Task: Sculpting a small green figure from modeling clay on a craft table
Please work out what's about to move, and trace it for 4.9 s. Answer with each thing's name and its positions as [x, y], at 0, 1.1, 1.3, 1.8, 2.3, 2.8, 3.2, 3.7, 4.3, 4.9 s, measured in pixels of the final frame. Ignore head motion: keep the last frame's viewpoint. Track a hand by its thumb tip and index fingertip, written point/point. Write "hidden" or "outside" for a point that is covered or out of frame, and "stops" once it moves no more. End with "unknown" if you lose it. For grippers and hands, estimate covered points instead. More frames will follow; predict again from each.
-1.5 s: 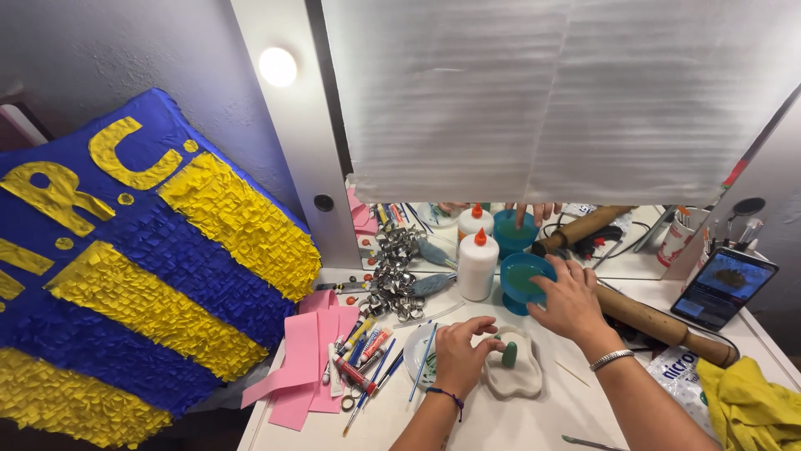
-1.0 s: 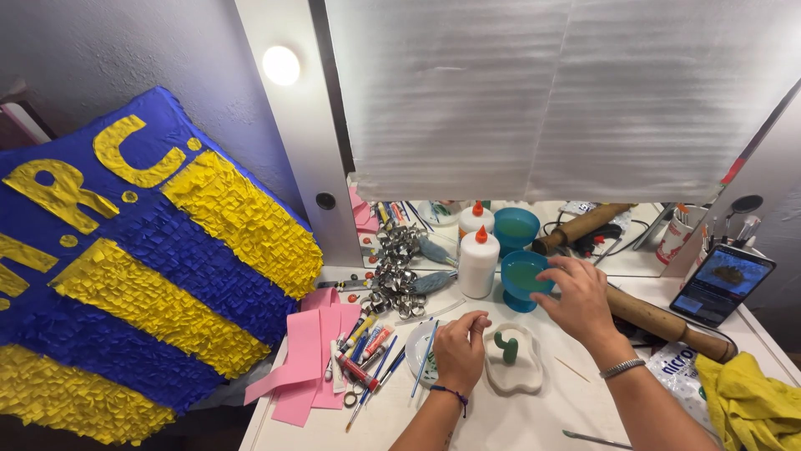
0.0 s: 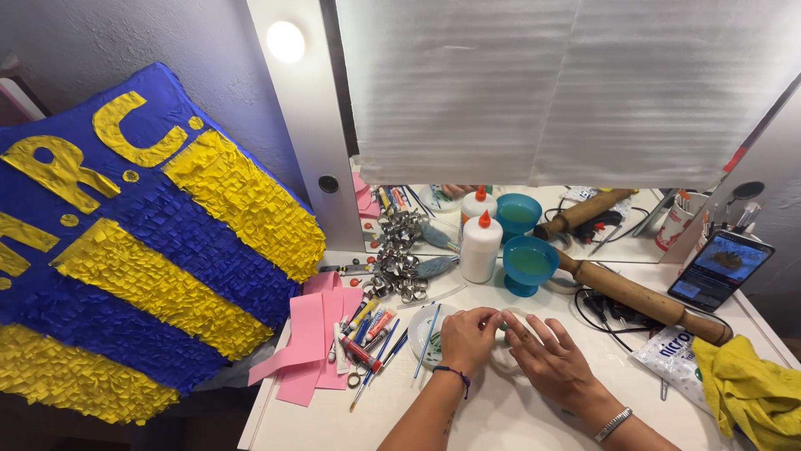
left hand: [500, 314]/[499, 318] [501, 316]/[500, 317] [502, 315]/[499, 317] [501, 316]/[499, 317] [501, 317]/[500, 318] [501, 318]/[500, 318] [501, 318]/[501, 317] [508, 340]/[499, 310] [514, 344]/[497, 305] [511, 340]/[491, 296]
right hand: [517, 344]/[505, 330] [511, 331]/[516, 324] [515, 335]/[516, 322] [514, 337]/[514, 324] [515, 340]/[515, 325] [518, 332]/[515, 325] [515, 331]/[509, 318] [514, 332]/[506, 326] [508, 312]/[505, 320] [507, 325]/[507, 316]

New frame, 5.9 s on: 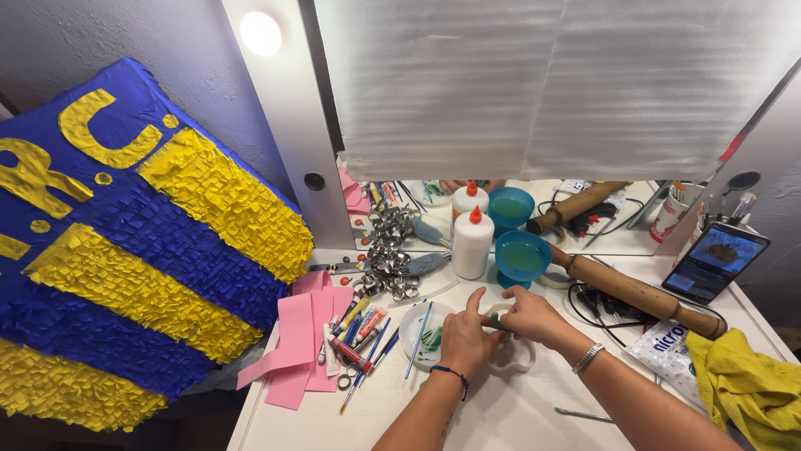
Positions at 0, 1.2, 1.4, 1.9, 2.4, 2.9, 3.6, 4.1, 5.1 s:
left hand: [507, 334]/[481, 288] [510, 342]/[480, 287] [501, 325]/[472, 291] [478, 328]/[476, 302] [466, 319]/[471, 321] [494, 361]/[473, 333] [501, 350]/[471, 307] [501, 354]/[484, 301] [504, 358]/[502, 306]
right hand: [502, 320]/[503, 298] [533, 310]/[519, 303] [516, 310]/[518, 306] [542, 304]/[540, 303] [696, 361]/[720, 370] [636, 359]/[616, 322] [522, 320]/[513, 306] [527, 318]/[509, 315] [518, 319]/[506, 319]

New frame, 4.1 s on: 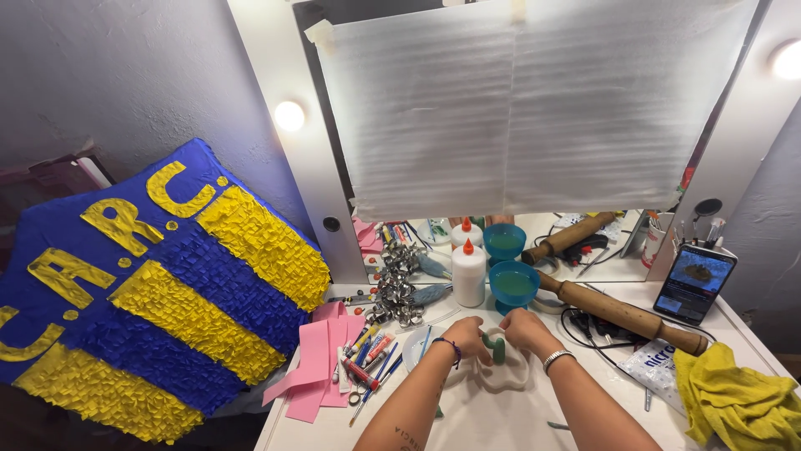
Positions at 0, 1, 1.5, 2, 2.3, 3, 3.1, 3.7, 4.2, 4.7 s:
green clay cactus figure: [497, 350] [497, 347] [496, 347] [494, 346] [494, 350] [493, 347] [491, 349] [493, 341] [493, 334] [492, 331]
left hand: [492, 365]/[479, 320] [495, 369]/[494, 323] [489, 363]/[494, 324] [502, 368]/[498, 340] [496, 361]/[502, 342] [494, 359]/[496, 344] [494, 360]/[495, 342] [497, 355]/[494, 339] [501, 346]/[493, 333] [502, 346]/[490, 330]
right hand: [514, 332]/[501, 332] [507, 334]/[498, 335] [513, 335]/[509, 340] [506, 346]/[498, 337] [512, 345]/[502, 338] [519, 356]/[512, 350] [520, 357]/[511, 351] [516, 361]/[521, 364] [512, 352]/[515, 356] [504, 360]/[526, 335]

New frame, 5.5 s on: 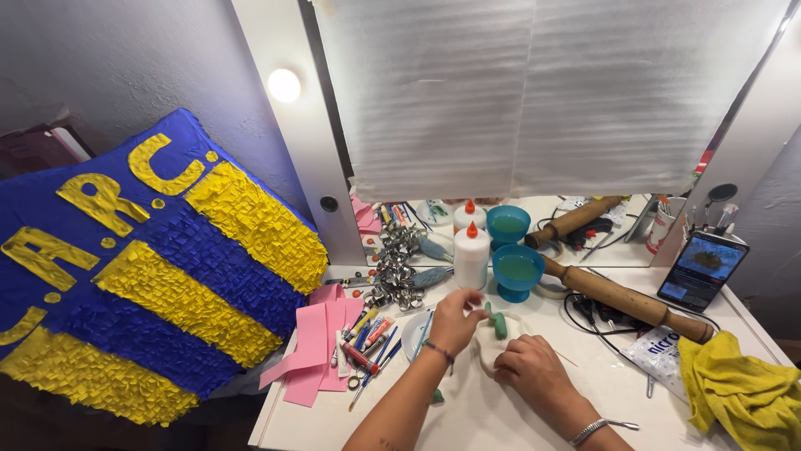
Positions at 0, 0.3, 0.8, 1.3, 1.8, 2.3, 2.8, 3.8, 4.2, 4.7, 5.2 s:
green clay cactus figure: [498, 323] [497, 322] [497, 322] [497, 322] [497, 322] [497, 322] [497, 322] [491, 335] [484, 336] [494, 396] [486, 405]
white wavy clay dish: [498, 345] [495, 347] [499, 347] [498, 346] [494, 346] [483, 343] [492, 343] [502, 354] [501, 361] [515, 405] [506, 417]
left hand: [488, 311]/[482, 301] [488, 376]/[492, 358] [486, 353]/[489, 343] [487, 355]/[483, 348] [471, 354]/[478, 341] [466, 349]/[465, 340] [480, 359]/[475, 352] [486, 330]/[496, 348] [475, 346]/[494, 336] [496, 415]/[498, 418] [486, 422]/[467, 389]
right hand: [492, 374]/[497, 369] [500, 359]/[501, 358] [500, 357]/[501, 344] [499, 365]/[499, 340] [493, 371]/[496, 336] [483, 352]/[493, 349] [488, 352]/[495, 341] [484, 389]/[486, 372] [527, 373]/[539, 353] [535, 387]/[530, 377] [503, 406]/[496, 384]

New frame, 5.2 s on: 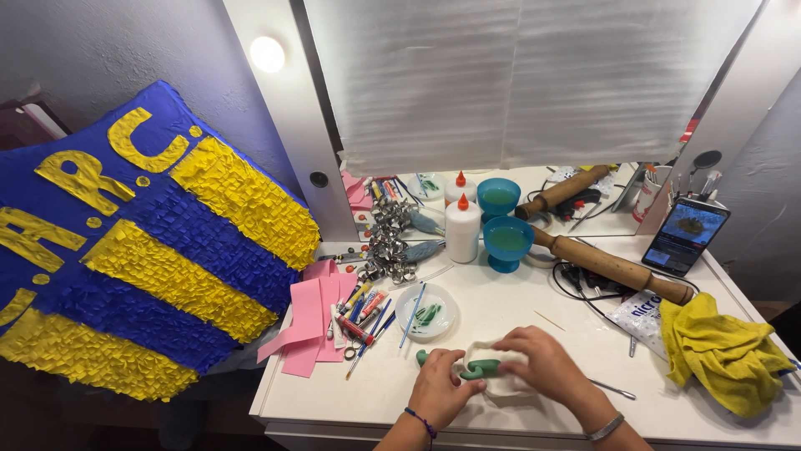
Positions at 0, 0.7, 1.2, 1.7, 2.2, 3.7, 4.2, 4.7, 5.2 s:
green clay cactus figure: [482, 368] [486, 358] [485, 356] [487, 353] [503, 327] [504, 314] [507, 317] [509, 320] [511, 324]
left hand: [482, 384]/[463, 354] [498, 384]/[465, 341] [494, 374]/[468, 340] [489, 372]/[468, 336] [479, 368]/[464, 343] [500, 319]/[503, 307] [509, 326]/[509, 310] stops
right hand: [497, 369]/[491, 349] [497, 364]/[493, 350] [493, 368]/[486, 345] [490, 362]/[490, 334] [502, 340]/[508, 317] [517, 328]/[510, 310] [521, 329]/[515, 312] [522, 332]/[515, 315] [526, 333]/[523, 321]

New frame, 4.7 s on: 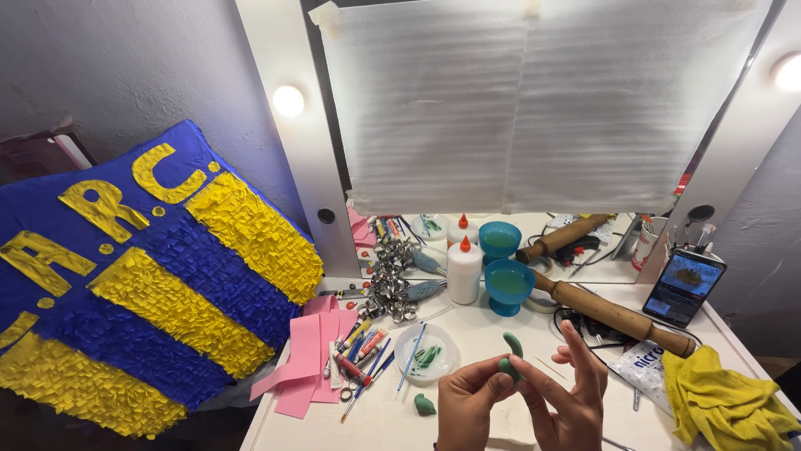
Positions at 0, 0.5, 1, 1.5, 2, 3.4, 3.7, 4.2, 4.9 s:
green clay cactus figure: [511, 365] [513, 369] [513, 370] [517, 374] [518, 380] [515, 391] [517, 393] [516, 396] [509, 386]
left hand: [511, 374]/[510, 357] [513, 377]/[511, 357] [508, 372]/[511, 354] [506, 369]/[515, 354] [518, 379]/[520, 365] [510, 382]/[519, 370] [508, 385]/[523, 375] [508, 386]/[524, 378] [519, 389]/[517, 372]
right hand: [524, 377]/[517, 360] [528, 379]/[524, 366] [527, 386]/[526, 367] [533, 375]/[534, 351] [525, 379]/[527, 366] [529, 377]/[517, 364] [540, 401]/[529, 360] [530, 399]/[536, 379] [545, 384]/[528, 345]

